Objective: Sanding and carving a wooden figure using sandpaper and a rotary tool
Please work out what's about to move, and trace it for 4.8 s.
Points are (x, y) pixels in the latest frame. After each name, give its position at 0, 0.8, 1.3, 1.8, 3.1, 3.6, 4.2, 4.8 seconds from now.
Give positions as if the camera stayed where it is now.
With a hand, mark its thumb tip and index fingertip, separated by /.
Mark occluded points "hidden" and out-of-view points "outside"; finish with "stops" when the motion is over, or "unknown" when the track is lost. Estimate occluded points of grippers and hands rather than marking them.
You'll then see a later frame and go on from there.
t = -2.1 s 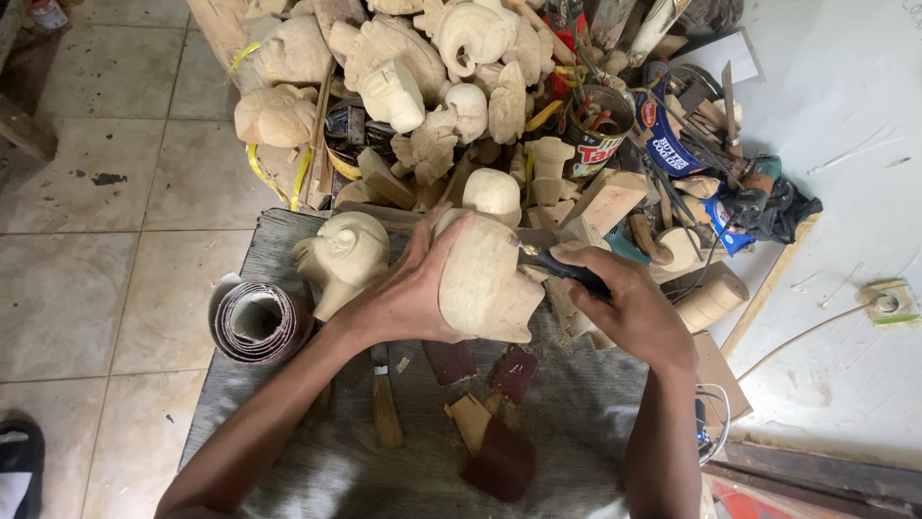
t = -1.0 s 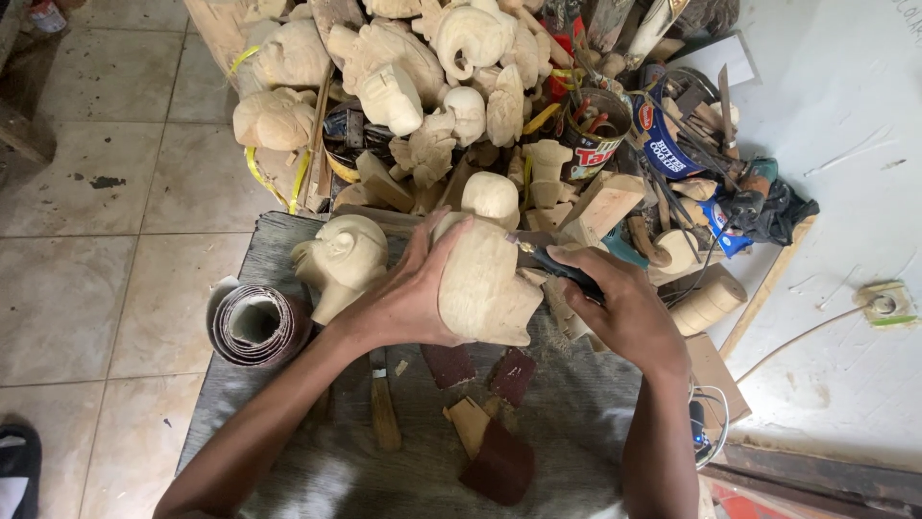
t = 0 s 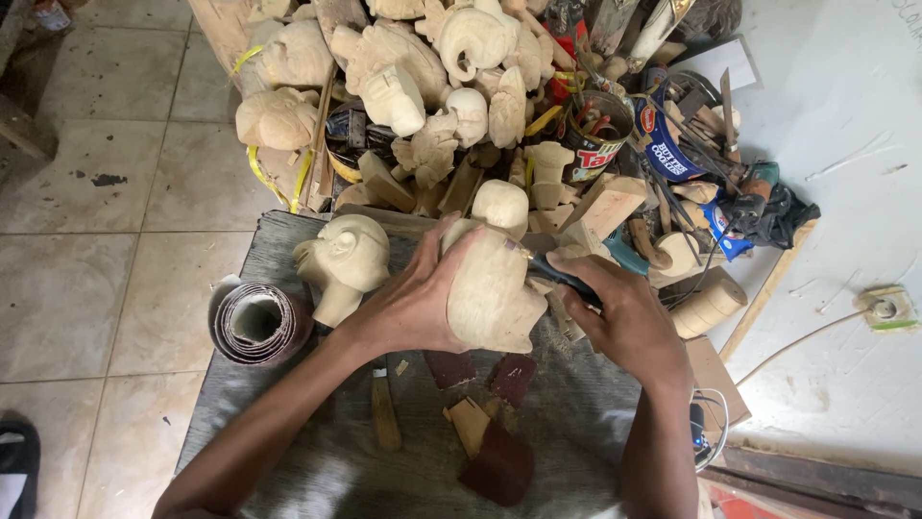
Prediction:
black pen-style rotary tool: (572, 283) (567, 291) (570, 289) (568, 295) (557, 305) (562, 287) stops
left hand: (475, 358)/(481, 228) (477, 361)/(482, 226) (479, 359)/(483, 224) (477, 359)/(478, 223) (478, 349)/(470, 214) (473, 349)/(470, 213) stops
right hand: (564, 288)/(545, 263) (558, 299)/(540, 270) (557, 304)/(538, 279) (557, 301)/(539, 282) (553, 318)/(533, 299) (550, 300)/(541, 262) (548, 291)/(536, 265) (547, 298)/(533, 271)

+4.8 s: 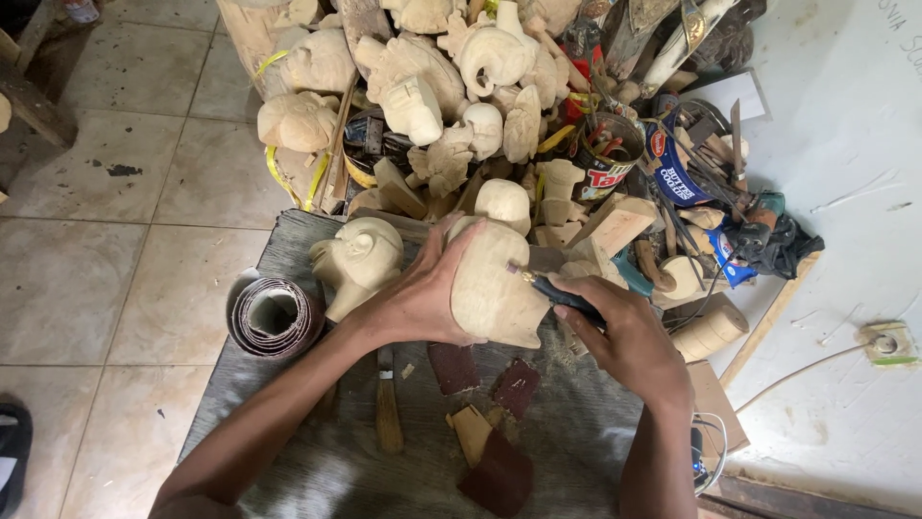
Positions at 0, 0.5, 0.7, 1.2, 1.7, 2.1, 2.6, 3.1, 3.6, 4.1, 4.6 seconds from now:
black pen-style rotary tool: (568, 298) (572, 298) (566, 304) (564, 305) (572, 285) (578, 291) (577, 287) (578, 274) (575, 269) (580, 276) (572, 293)
right hand: (559, 308)/(546, 281) (560, 310)/(548, 278) (556, 316)/(541, 291) (551, 315)/(540, 289) (565, 291)/(556, 264) (566, 300)/(558, 276) (567, 287)/(555, 266) (569, 279)/(560, 256) (570, 271)/(560, 248) (571, 280)/(563, 255) (564, 293)/(551, 269)

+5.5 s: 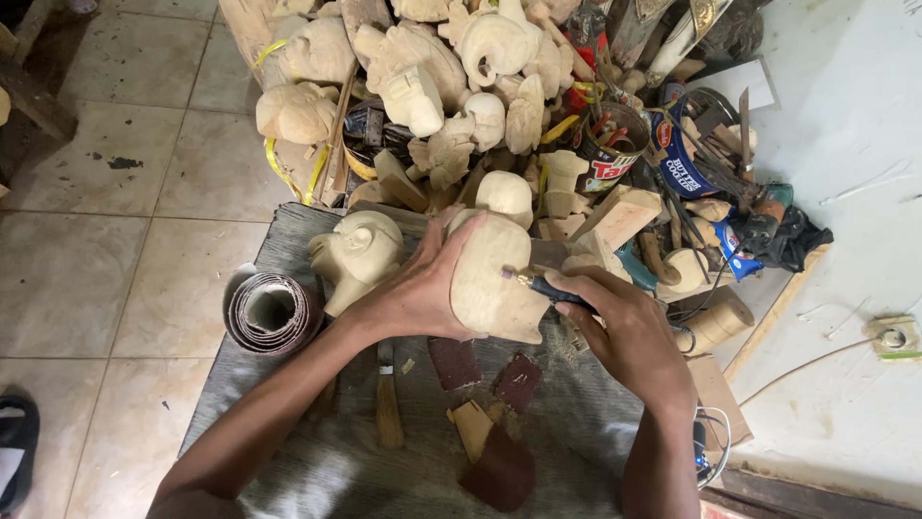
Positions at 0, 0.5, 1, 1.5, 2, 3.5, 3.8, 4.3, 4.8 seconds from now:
black pen-style rotary tool: (565, 297) (563, 301) (564, 303) (570, 280) (568, 295) (573, 268) (575, 271) (575, 275) (574, 280)
right hand: (556, 304)/(543, 281) (553, 312)/(539, 285) (554, 310)/(539, 283) (561, 292)/(553, 260) (561, 302)/(546, 280) (569, 271)/(559, 247) (570, 272)/(558, 248) (570, 277)/(556, 254) (569, 283)/(557, 263)

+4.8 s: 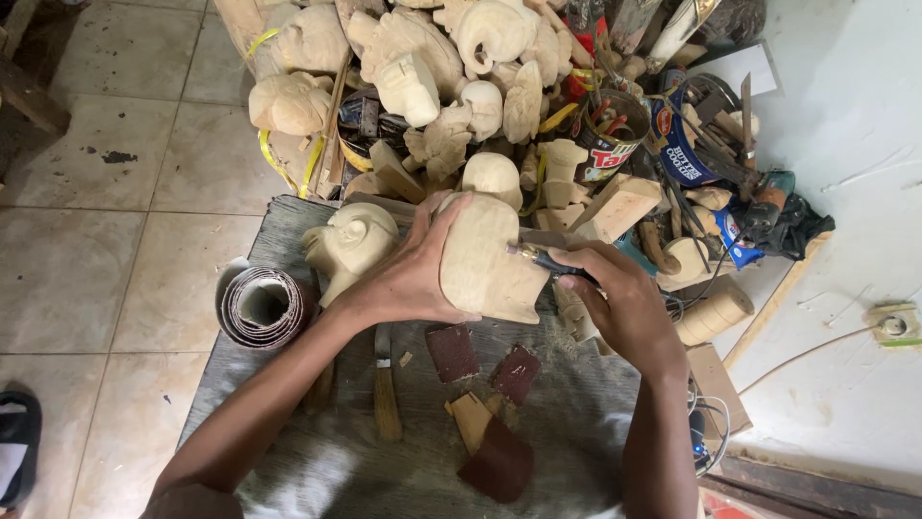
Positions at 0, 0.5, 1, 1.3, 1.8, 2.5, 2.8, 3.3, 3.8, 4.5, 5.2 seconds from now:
pale carved wooden head figure: (487, 258) (484, 255) (485, 253) (483, 250) (482, 247) (476, 241) stops
black pen-style rotary tool: (569, 270) (568, 275) (563, 274) (564, 270) (564, 270) (554, 260) (551, 261) (555, 257) (555, 262) (552, 269) (545, 251)
left hand: (481, 330)/(470, 190) (480, 327)/(467, 187) (483, 324)/(464, 188) (480, 322)/(457, 188) (481, 317)/(457, 186) (479, 309)/(451, 177) (479, 307)/(451, 179) (480, 303)/(450, 175) (482, 302)/(454, 171) (482, 300)/(453, 172) (485, 306)/(458, 178)
right hand: (564, 273)/(551, 253) (558, 282)/(546, 261) (555, 280)/(539, 254) (560, 275)/(546, 252) (557, 277)/(544, 252) (547, 270)/(527, 255) (550, 269)/(518, 257) (556, 271)/(524, 256) (555, 273)/(523, 256) (552, 274)/(525, 251) (551, 259)/(543, 233)

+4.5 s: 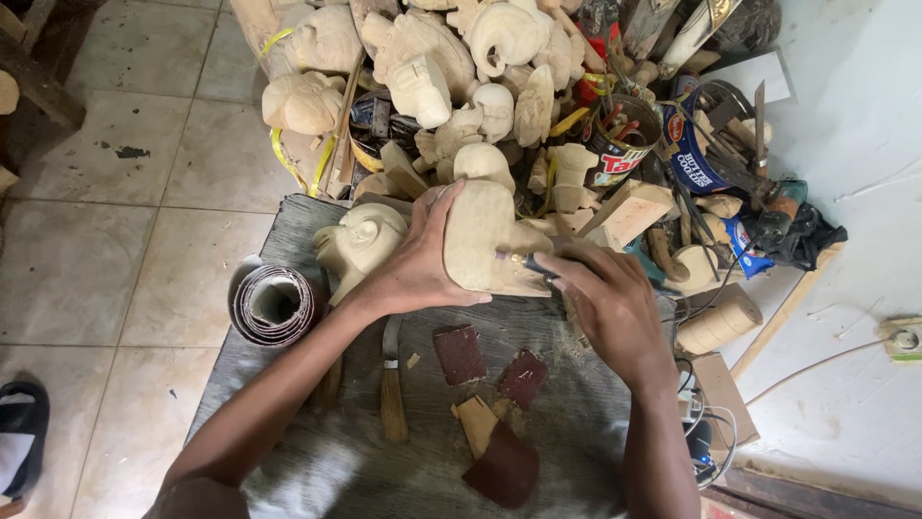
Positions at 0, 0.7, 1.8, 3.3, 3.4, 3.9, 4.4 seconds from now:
black pen-style rotary tool: (563, 274) (557, 255) (552, 276) (564, 273) (567, 269) (565, 270) (563, 280)
left hand: (493, 303)/(466, 175) (496, 309)/(472, 181) (496, 331)/(507, 208) (495, 317)/(504, 199) stops
right hand: (563, 279)/(537, 255) (563, 264)/(555, 238) (554, 273)/(540, 243) (555, 282)/(529, 262) (563, 273)/(540, 258) (567, 279)/(533, 258) (557, 291)/(526, 271)

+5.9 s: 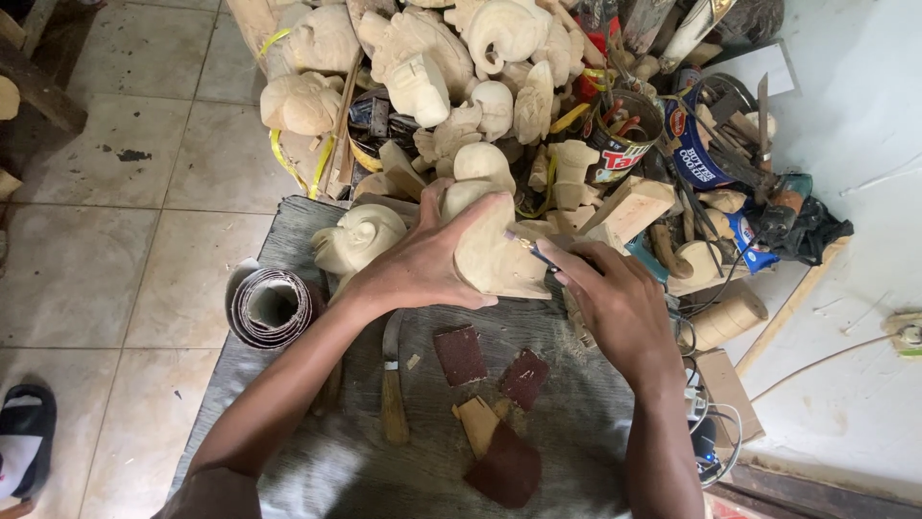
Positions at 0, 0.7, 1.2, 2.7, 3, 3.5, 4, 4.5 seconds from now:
black pen-style rotary tool: (562, 267) (558, 278) (555, 296) (560, 281) (559, 297) (563, 291) (570, 270) (566, 287)
right hand: (564, 276)/(542, 246) (558, 286)/(535, 259) (557, 299)/(522, 274) (566, 286)/(532, 262) (556, 301)/(527, 280) (564, 292)/(529, 269) (572, 279)/(547, 250) (564, 293)/(538, 269)

